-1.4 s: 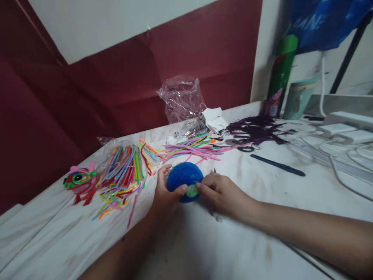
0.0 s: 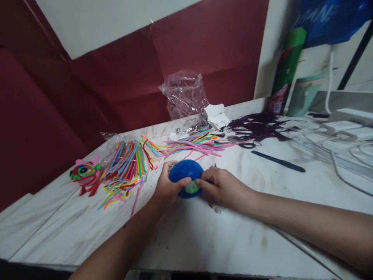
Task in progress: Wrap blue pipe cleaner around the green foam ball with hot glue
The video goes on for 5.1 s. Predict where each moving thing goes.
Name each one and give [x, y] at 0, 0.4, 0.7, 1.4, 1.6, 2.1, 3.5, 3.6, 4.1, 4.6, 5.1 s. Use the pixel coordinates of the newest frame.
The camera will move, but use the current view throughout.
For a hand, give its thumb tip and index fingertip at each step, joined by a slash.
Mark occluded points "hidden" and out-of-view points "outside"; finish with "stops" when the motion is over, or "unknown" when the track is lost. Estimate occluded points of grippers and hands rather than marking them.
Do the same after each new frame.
green foam ball wrapped in blue pipe cleaner: [187, 179] [184, 175] [185, 174] [187, 176] [189, 175] [189, 176] [184, 175] [183, 175] [179, 169] stops
white hot glue gun: [217, 206] [217, 206] [217, 206] [217, 206] [217, 206] [217, 206] [217, 206] [217, 206] [217, 206] [221, 194] [217, 175]
left hand: [190, 178]/[178, 164] [184, 172]/[175, 163] [186, 173]/[174, 162] [191, 177]/[176, 163] [181, 166]/[179, 162] [191, 179]/[179, 163] [178, 169]/[178, 162] [176, 168]/[178, 160] [171, 165]/[172, 156] [170, 164]/[171, 156] [168, 163]/[172, 157]
right hand: [198, 181]/[207, 193] [199, 173]/[205, 183] [197, 176]/[207, 187] [198, 176]/[208, 186] [199, 173]/[209, 182] [200, 174]/[210, 183] [207, 163]/[208, 164] [208, 163]/[213, 168] [210, 147]/[220, 162] [240, 203]/[235, 199] [218, 185]/[211, 185]

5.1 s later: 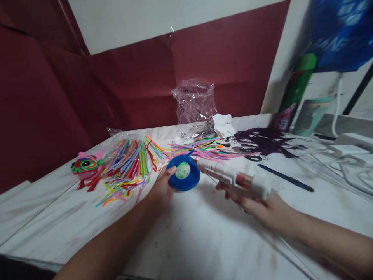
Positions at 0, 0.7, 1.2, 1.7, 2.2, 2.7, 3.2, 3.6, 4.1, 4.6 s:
left hand: [176, 165]/[179, 159] [183, 169]/[184, 162] stops
right hand: [231, 193]/[223, 192] [228, 194]/[224, 196] [229, 194]/[224, 196] [231, 194]/[226, 199] [229, 193]/[221, 195] [229, 192]/[223, 194] [229, 192]/[221, 193] [230, 194]/[223, 196] [231, 194]/[225, 198] [232, 196]/[226, 200]

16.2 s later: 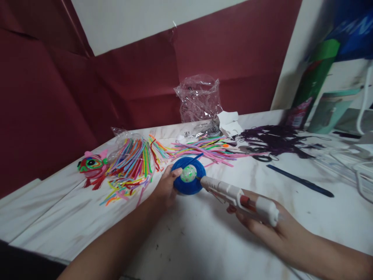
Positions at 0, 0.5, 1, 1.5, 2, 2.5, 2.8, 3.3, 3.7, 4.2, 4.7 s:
white hot glue gun: [240, 200] [242, 194] [242, 191] [243, 191] [242, 196] [242, 193] [241, 192] [242, 192] [242, 191] [247, 192] [233, 194]
left hand: [182, 168]/[182, 163] [183, 169]/[182, 163] [185, 171]/[183, 165] [184, 170]/[183, 163] [184, 170]/[184, 163] [186, 172]/[185, 163] [188, 175]/[186, 165] [189, 175]/[186, 165] [189, 175]/[186, 165] [183, 170]/[184, 163] [180, 169]/[178, 162]
right hand: [237, 213]/[236, 219] [239, 207]/[237, 214] [239, 203]/[233, 208] [238, 203]/[234, 209] [238, 207]/[233, 211] [238, 205]/[231, 208] [237, 205]/[230, 209] [237, 206]/[232, 212] [238, 205]/[232, 211] [241, 203]/[235, 209] [243, 201]/[240, 200]

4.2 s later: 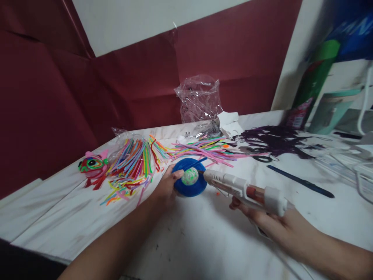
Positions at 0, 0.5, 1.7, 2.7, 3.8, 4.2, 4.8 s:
green foam ball wrapped in blue pipe cleaner: [189, 177] [185, 174] [203, 185] [214, 186] [214, 186] [214, 183] [213, 183]
white hot glue gun: [247, 191] [232, 194] [243, 175] stops
left hand: [183, 170]/[184, 163] [181, 169]/[178, 162] [208, 193]/[190, 169] [223, 189]/[199, 171] [222, 187]/[198, 170] [217, 187]/[195, 166] [218, 184]/[197, 167]
right hand: [241, 203]/[235, 208] [243, 201]/[240, 200] [225, 192]/[227, 200] [228, 184]/[234, 193] [232, 187]/[235, 195] [234, 185]/[237, 194] [235, 184]/[238, 193]

